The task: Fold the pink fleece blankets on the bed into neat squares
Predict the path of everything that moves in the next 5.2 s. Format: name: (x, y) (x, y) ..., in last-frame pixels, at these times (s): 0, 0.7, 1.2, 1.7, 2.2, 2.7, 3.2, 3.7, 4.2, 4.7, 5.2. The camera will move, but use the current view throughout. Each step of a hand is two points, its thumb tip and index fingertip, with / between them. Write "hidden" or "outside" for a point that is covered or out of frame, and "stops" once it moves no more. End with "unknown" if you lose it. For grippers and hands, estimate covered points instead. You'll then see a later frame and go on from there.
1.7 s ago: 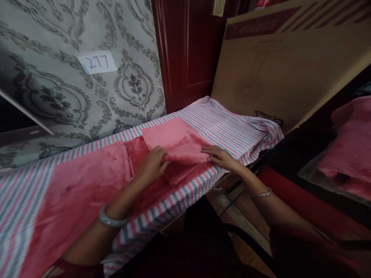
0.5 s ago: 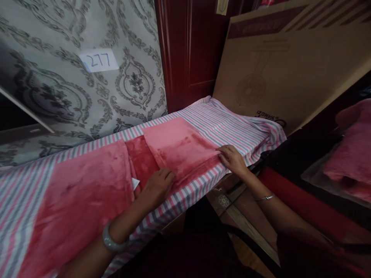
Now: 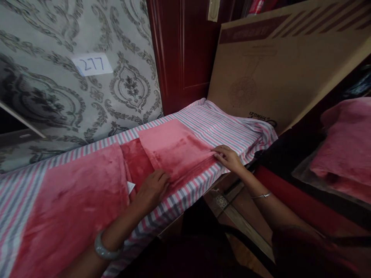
pink fleece blanket: (132, 171) (133, 171) (132, 178) (133, 178) (134, 179) (133, 172) (139, 175) (140, 175) (140, 178) stops
left hand: (166, 182)/(170, 182) (169, 188)/(173, 183) (168, 187)/(175, 180) (168, 191)/(173, 187) (168, 198)/(175, 188) (157, 170)/(161, 165) (141, 134)/(139, 136) unknown
right hand: (215, 154)/(210, 152) (218, 157)/(214, 152) (207, 161)/(199, 157) (201, 160)/(195, 153) (168, 180)/(161, 167) (159, 185)/(150, 174) (158, 185)/(149, 174) (160, 184)/(152, 172) (164, 184)/(154, 176) (159, 190)/(151, 176) (159, 186)/(153, 173)

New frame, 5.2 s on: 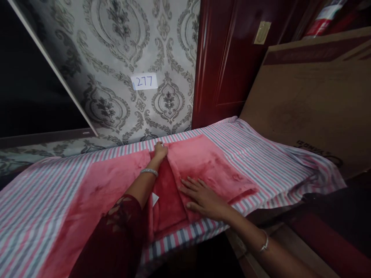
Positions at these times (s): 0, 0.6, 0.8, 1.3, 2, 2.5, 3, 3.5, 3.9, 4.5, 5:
left hand: (166, 147)/(164, 141) (184, 157)/(178, 148) (185, 157)/(178, 148) unknown
right hand: (184, 205)/(178, 187) (187, 165)/(187, 154) (188, 165)/(187, 154) (189, 165)/(188, 155) (177, 181)/(174, 169) (161, 212)/(155, 212) (157, 212)/(148, 201) (152, 208)/(141, 202) (147, 219)/(136, 214) (158, 229)/(151, 233) (146, 234)/(145, 233)

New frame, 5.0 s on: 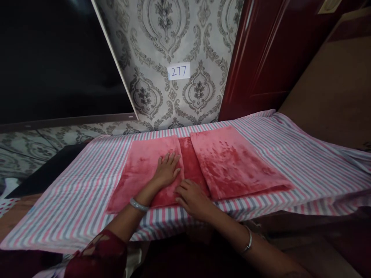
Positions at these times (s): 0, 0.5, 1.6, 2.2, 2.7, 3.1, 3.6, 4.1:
pink fleece blanket: (191, 167) (192, 167) (191, 164) (204, 153) (222, 162) (223, 162) (225, 163) (226, 164)
left hand: (177, 168)/(179, 156) (146, 167)/(146, 159) (124, 158)/(127, 156) (158, 108)/(156, 103) (233, 126)/(229, 124) (224, 124)/(219, 125) (226, 127)/(223, 127) unknown
right hand: (175, 197)/(174, 197) (180, 203)/(174, 195) (147, 190)/(138, 166) (185, 164)/(188, 137) (271, 164)/(277, 156) (270, 158)/(269, 151) (275, 167)/(272, 161) (267, 167)/(267, 162)

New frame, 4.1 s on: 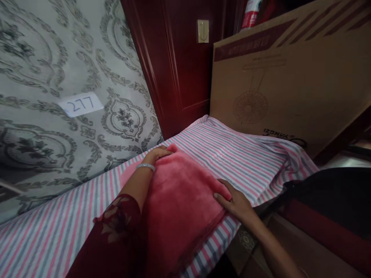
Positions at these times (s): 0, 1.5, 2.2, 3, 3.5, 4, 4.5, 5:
pink fleece blanket: (177, 205) (77, 277) (82, 277) outside (101, 258) (104, 255) (104, 253) (106, 253)
right hand: (214, 192)/(215, 180) (164, 268)/(141, 263) (153, 250)/(163, 227) (145, 238)/(148, 216) (93, 236)/(96, 213) (97, 235)/(100, 213) (111, 217)/(117, 199) (114, 215)/(120, 198)

